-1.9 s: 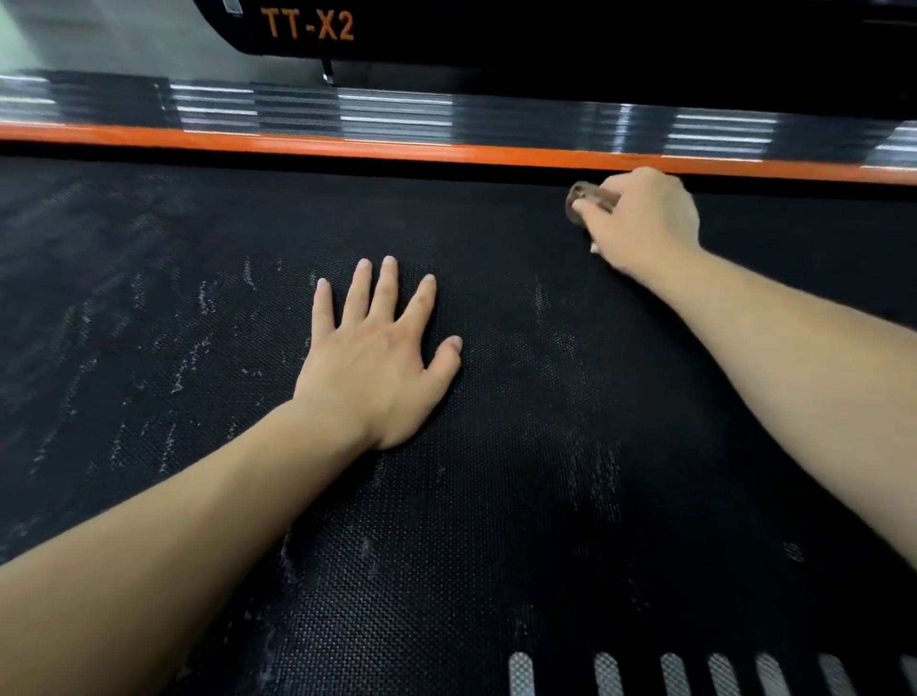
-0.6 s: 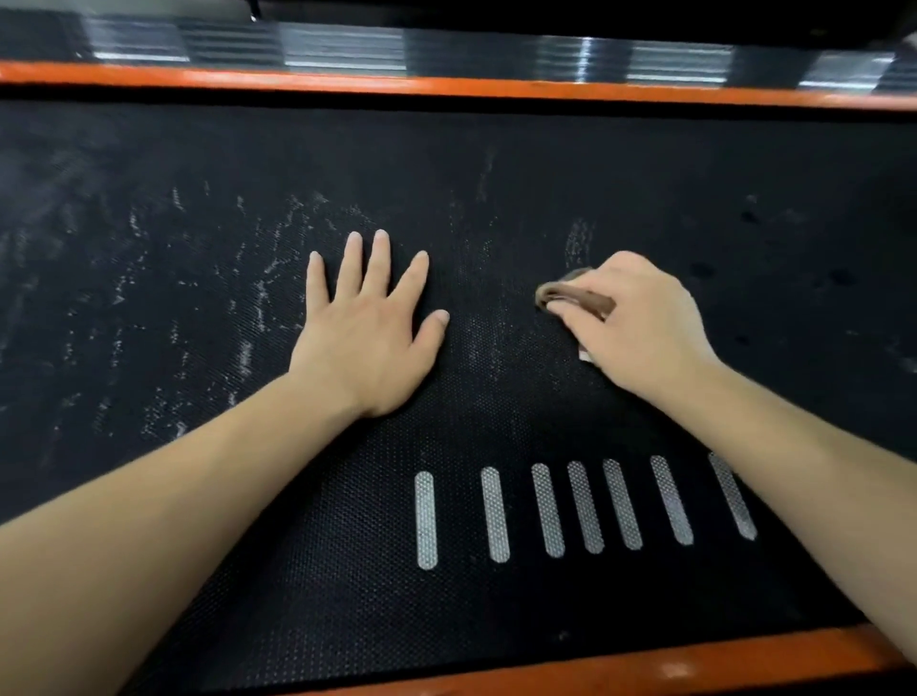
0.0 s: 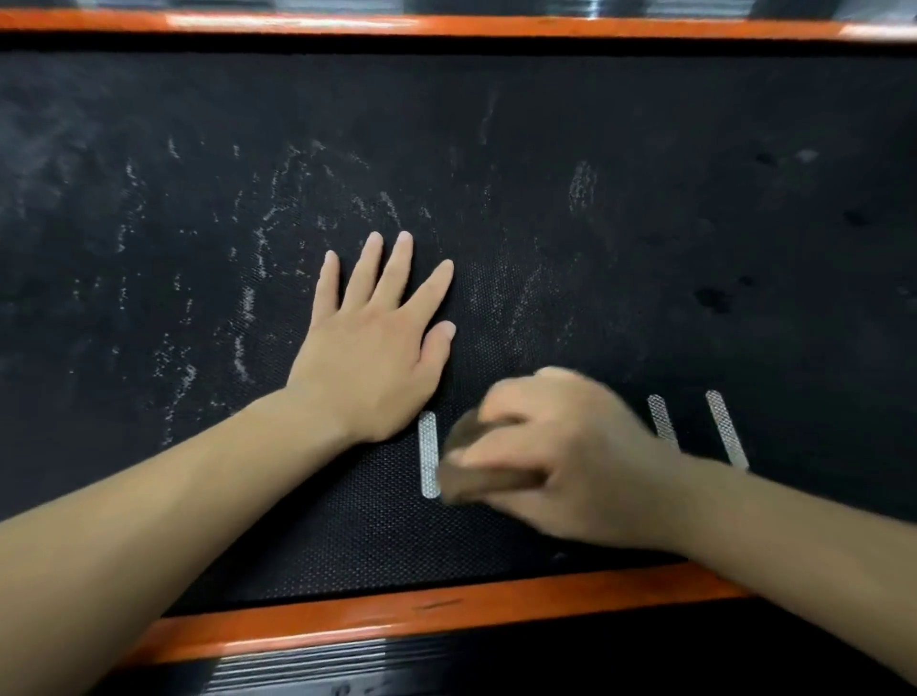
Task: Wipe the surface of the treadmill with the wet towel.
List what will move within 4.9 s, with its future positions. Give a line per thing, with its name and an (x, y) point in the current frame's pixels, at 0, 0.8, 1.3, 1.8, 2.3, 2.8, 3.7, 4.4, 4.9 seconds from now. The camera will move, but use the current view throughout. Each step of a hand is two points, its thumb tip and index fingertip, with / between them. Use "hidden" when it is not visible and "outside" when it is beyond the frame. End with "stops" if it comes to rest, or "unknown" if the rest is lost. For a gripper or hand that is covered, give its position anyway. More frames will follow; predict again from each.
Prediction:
folded brown towel: (487, 471) (653, 467) (654, 304) (669, 240) (593, 250) (585, 189) (595, 84) (536, 57) (590, 61)
left hand: (443, 320)/(441, 257) (477, 311)/(454, 252) (510, 292)/(488, 235) (512, 289)/(497, 230) (516, 244)/(494, 198) (517, 235)/(491, 182) (534, 212)/(500, 162) (533, 211)/(500, 158) (535, 208)/(499, 151)
right hand: (470, 478)/(458, 460) (643, 467)/(613, 452) (628, 300)/(612, 301) (642, 236)/(642, 239) (573, 248)/(572, 244) (559, 192)/(567, 196) (579, 84)/(589, 95) (525, 57)/(536, 69) (579, 66)/(586, 78)

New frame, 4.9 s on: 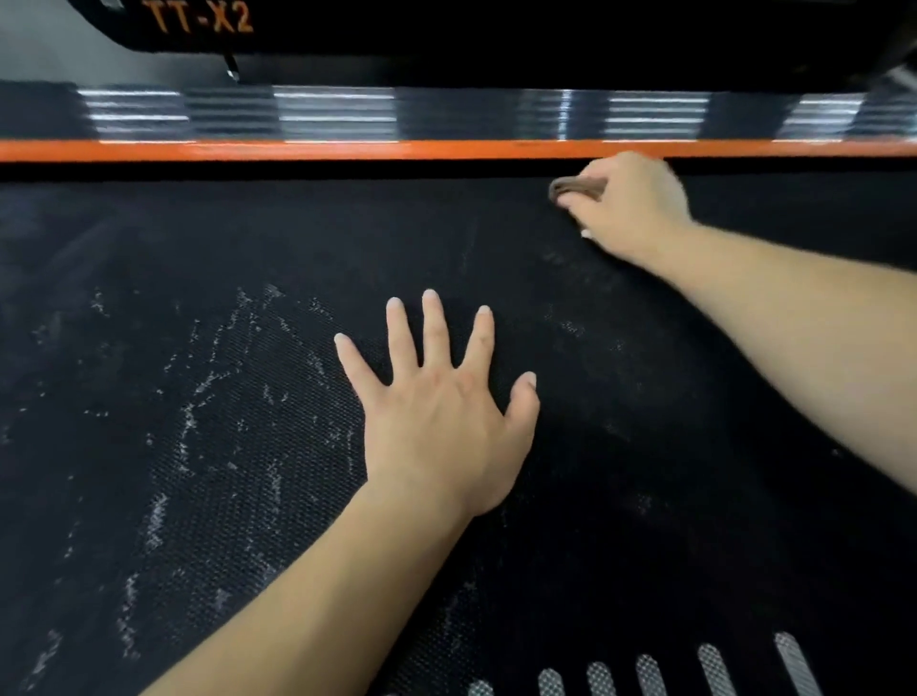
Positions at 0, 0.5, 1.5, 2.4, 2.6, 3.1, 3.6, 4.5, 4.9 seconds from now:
folded brown towel: (579, 188) (667, 191) (683, 368) (811, 577) (831, 544) outside outside (877, 465) (814, 393)
left hand: (527, 370)/(482, 296) (533, 368)/(486, 301) (646, 432)/(581, 347) (631, 429)/(577, 350) (632, 429)/(577, 351) (632, 432)/(573, 356) (635, 429)/(585, 361) (703, 423)/(649, 353) (708, 398)/(646, 342)
right hand: (567, 194)/(575, 202) (650, 189)/(654, 207) (662, 374)/(655, 367) (804, 597)/(757, 568) (818, 550)/(788, 532) outside outside (844, 473)/(840, 474) (786, 398)/(779, 392)

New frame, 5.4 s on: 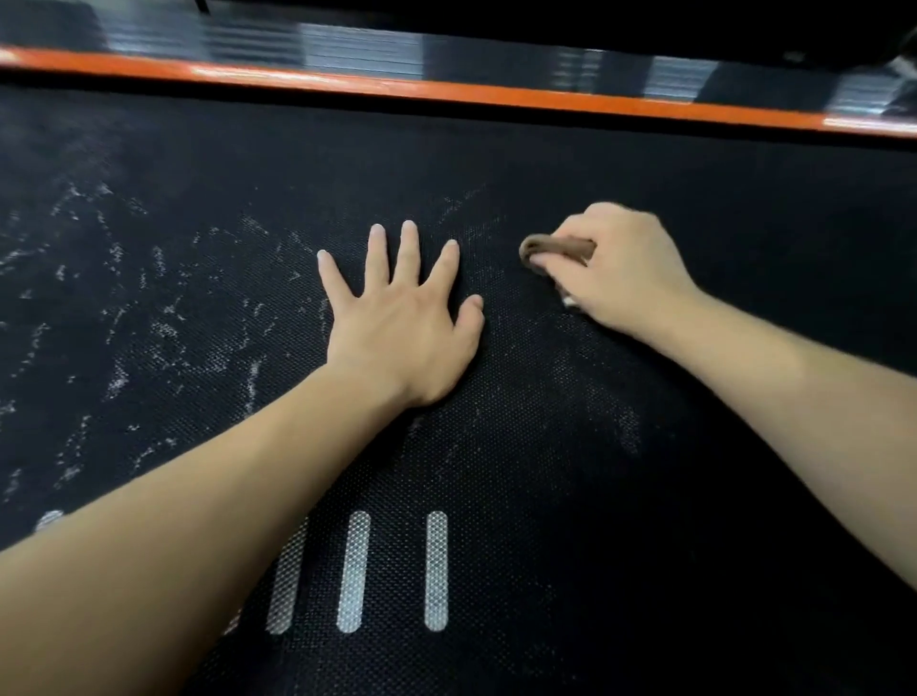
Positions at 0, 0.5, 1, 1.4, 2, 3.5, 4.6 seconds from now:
folded brown towel: (559, 250) (577, 166) (557, 137) (544, 114) (523, 125) (615, 363) (788, 562)
left hand: (475, 294)/(450, 236) (488, 271)/(459, 220) (499, 263)/(463, 210) (496, 263)/(464, 207) (498, 266)/(464, 208) (498, 266)/(462, 211) (545, 391)/(531, 321)
right hand: (534, 255)/(546, 261) (559, 167)/(570, 182) (545, 137)/(556, 151) (529, 112)/(547, 124) (512, 130)/(527, 140) (591, 364)/(595, 369) (770, 563)/(742, 552)

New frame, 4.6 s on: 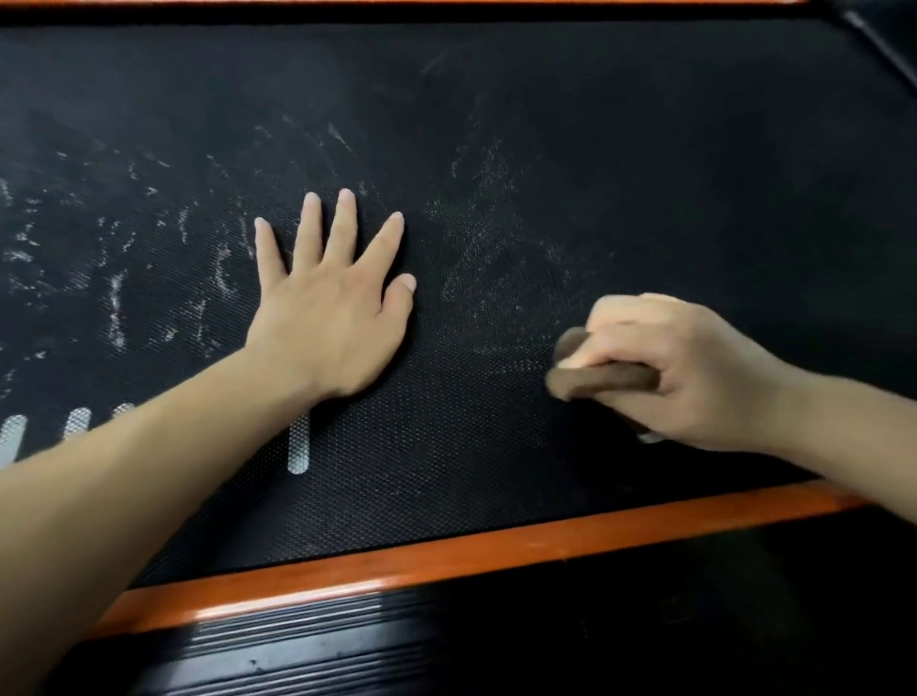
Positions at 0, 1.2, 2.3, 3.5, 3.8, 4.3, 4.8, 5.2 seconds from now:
folded brown towel: (599, 377) (621, 426) (601, 182) (561, 87) (565, 49) (519, 31) (481, 36) (536, 28)
left hand: (404, 272)/(392, 212) (406, 274)/(391, 213) (451, 236)/(427, 183) (499, 166)/(469, 116) (499, 165)/(467, 114) (502, 163)/(469, 114) (516, 152)/(482, 105) (518, 151)/(481, 102)
right hand: (580, 379)/(569, 379) (614, 430)/(590, 423) (582, 182)/(575, 182) (544, 94)/(550, 100) (550, 52)/(557, 56) (507, 34)/(517, 44) (469, 36)/(479, 43) (523, 30)/(533, 40)

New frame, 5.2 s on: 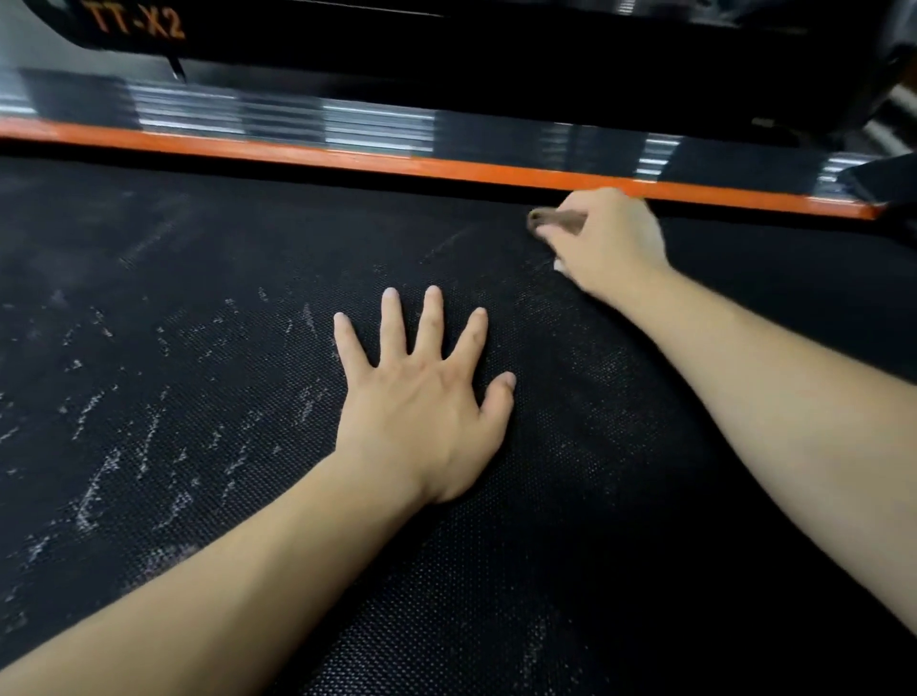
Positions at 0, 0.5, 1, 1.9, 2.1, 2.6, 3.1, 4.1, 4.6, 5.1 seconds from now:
folded brown towel: (557, 221) (611, 231) (695, 256) (709, 448) (709, 542) (765, 613) outside outside (827, 652) (806, 481)
left hand: (509, 371)/(479, 299) (508, 371)/(479, 302) (508, 372)/(480, 305) (572, 485)/(547, 393) (572, 486)/(547, 394) (570, 489)/(546, 396) (567, 491)/(541, 402) (611, 491)/(584, 410) (649, 491)/(618, 405) (647, 490)/(618, 405)
right hand: (543, 222)/(554, 230) (596, 236)/(607, 248) (676, 255)/(683, 266) (682, 444)/(687, 447) (684, 548)/(665, 523) (732, 613)/(712, 603) outside outside (798, 657)/(766, 632) (771, 487)/(746, 462)

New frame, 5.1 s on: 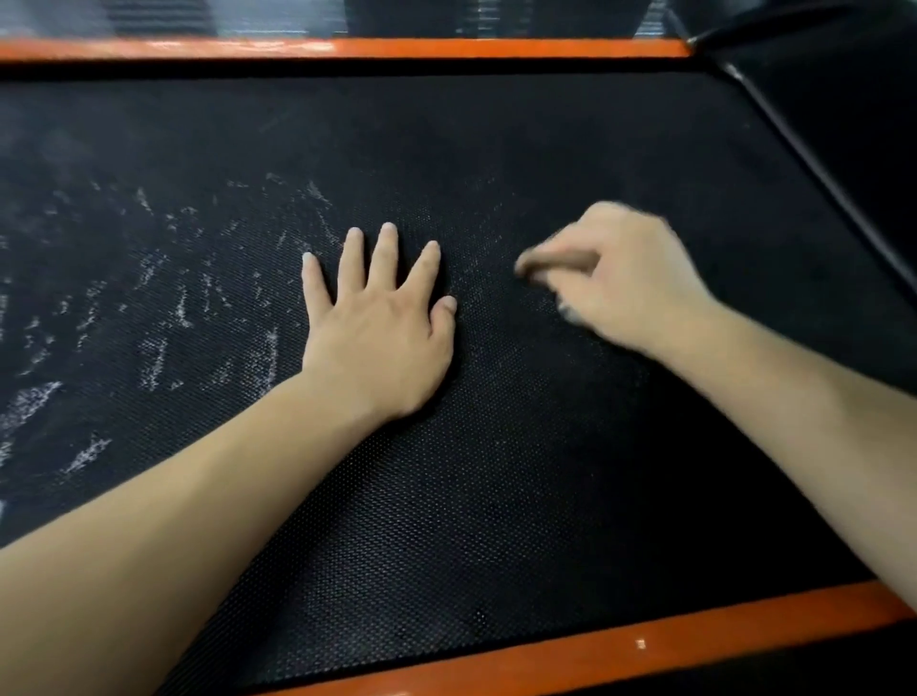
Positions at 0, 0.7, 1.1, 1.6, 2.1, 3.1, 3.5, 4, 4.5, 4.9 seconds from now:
folded brown towel: (559, 261) (491, 195) (495, 149) (439, 123) (466, 73) (554, 105) (576, 122) (587, 170) (640, 182) (688, 255)
left hand: (445, 292)/(429, 236) (451, 237)/(434, 185) (450, 235)/(432, 183) (451, 235)/(431, 182) (450, 235)/(432, 177) (516, 258)/(498, 194) (517, 256)/(496, 194) (515, 257)/(496, 199) (514, 258)/(496, 202) (522, 263)/(504, 204)
right hand: (532, 270)/(521, 258) (470, 195)/(480, 202) (476, 154)/(487, 156) (420, 134)/(434, 138) (445, 76)/(459, 80) (539, 106)/(551, 121) (557, 123)/(573, 151) (570, 166)/(581, 175) (624, 171)/(631, 182) (664, 245)/(664, 246)

